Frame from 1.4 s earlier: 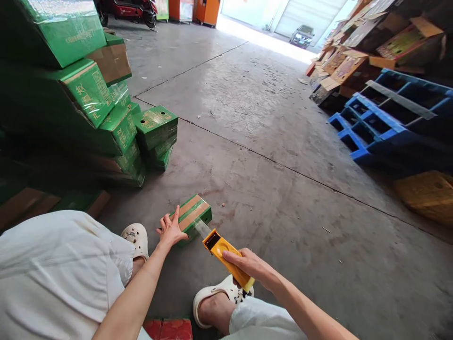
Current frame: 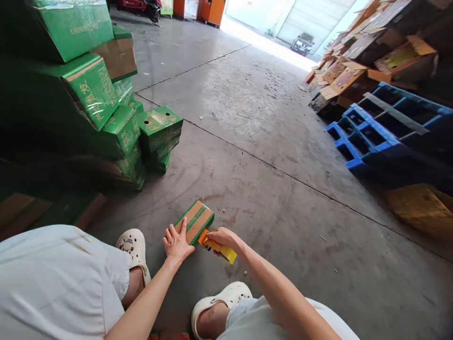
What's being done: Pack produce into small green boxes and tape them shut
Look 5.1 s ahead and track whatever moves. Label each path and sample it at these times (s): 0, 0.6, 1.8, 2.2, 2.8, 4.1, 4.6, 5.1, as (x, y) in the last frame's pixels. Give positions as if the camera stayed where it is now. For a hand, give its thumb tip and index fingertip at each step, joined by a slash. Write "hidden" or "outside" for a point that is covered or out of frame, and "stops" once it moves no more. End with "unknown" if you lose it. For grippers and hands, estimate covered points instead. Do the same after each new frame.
orange and yellow tape dispenser: hidden (251, 251) hidden (239, 230) (240, 227) (216, 271) stops
small green box with brown stripes: (193, 223) (200, 226) (164, 105) (164, 107) (164, 109) (164, 118) stops
left hand: (188, 246)/(184, 219) (201, 247)/(204, 214) (174, 114)/(174, 95) (167, 115)/(165, 96) (166, 118)/(164, 99) (176, 234)/(192, 228) unknown

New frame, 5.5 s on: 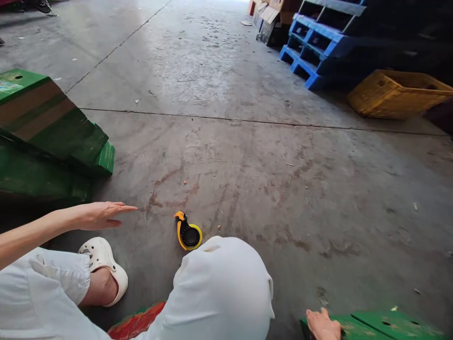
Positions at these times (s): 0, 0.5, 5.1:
stack of open green boxes: (375, 328) (361, 325) (349, 257)
right hand: (297, 312)/(303, 324) (290, 302)/(283, 303) unknown

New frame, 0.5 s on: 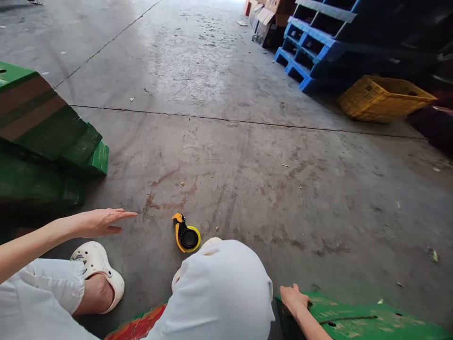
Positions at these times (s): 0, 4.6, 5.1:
stack of open green boxes: (354, 321) (277, 189) (277, 189)

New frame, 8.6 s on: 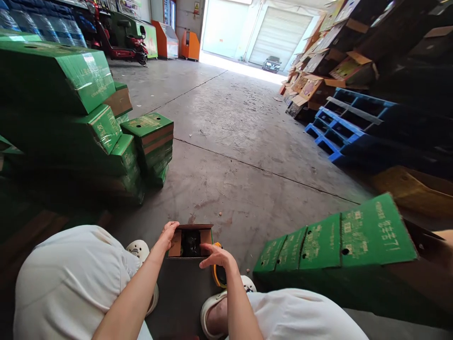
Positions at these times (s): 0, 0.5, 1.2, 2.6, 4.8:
small green produce box: (190, 247) (190, 247) (189, 241) (190, 240) (193, 237)
right hand: (202, 267)/(198, 246) (202, 265)/(197, 246) (199, 244)/(198, 225) (202, 266)/(201, 228) unknown

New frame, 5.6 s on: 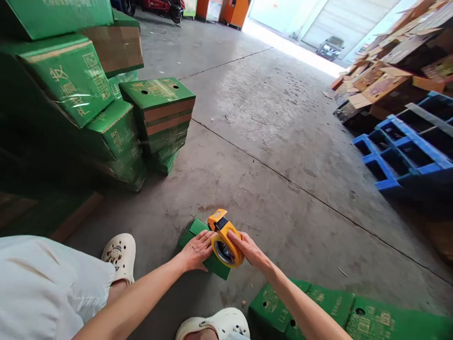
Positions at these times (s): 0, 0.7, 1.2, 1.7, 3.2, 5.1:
orange and yellow tape dispenser: (225, 240) (214, 250) (211, 246) (205, 246) (212, 249) (209, 247)
small green produce box: (205, 249) (204, 258) (201, 254) (197, 255) (197, 255) (203, 252)
left hand: (207, 271)/(221, 242) (197, 259)/(200, 225) (192, 256)/(202, 220) (190, 259)/(200, 219) (182, 218)/(178, 221) (192, 221)/(199, 233)
right hand: (227, 232)/(224, 243) (213, 243)/(214, 249) (213, 240)/(211, 247) (205, 243)/(206, 248) (211, 244)/(218, 253) (205, 243)/(213, 252)

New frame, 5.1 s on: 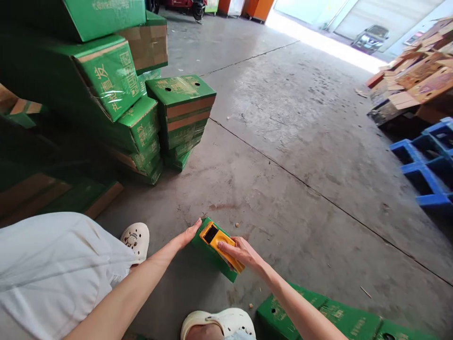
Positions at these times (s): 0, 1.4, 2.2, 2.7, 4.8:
orange and yellow tape dispenser: (222, 246) (242, 266) (242, 272) (267, 294) hidden
small green produce box: (214, 250) (225, 255) (231, 258) (229, 257) (198, 255)
left hand: (203, 219)/(209, 232) (198, 253)/(216, 224) (211, 265)/(227, 234) (211, 266)/(228, 236) (198, 276)/(216, 247)
right hand: (217, 242)/(223, 252) (235, 262)/(249, 272) (238, 270)/(249, 281) (255, 287)/(274, 300) unknown

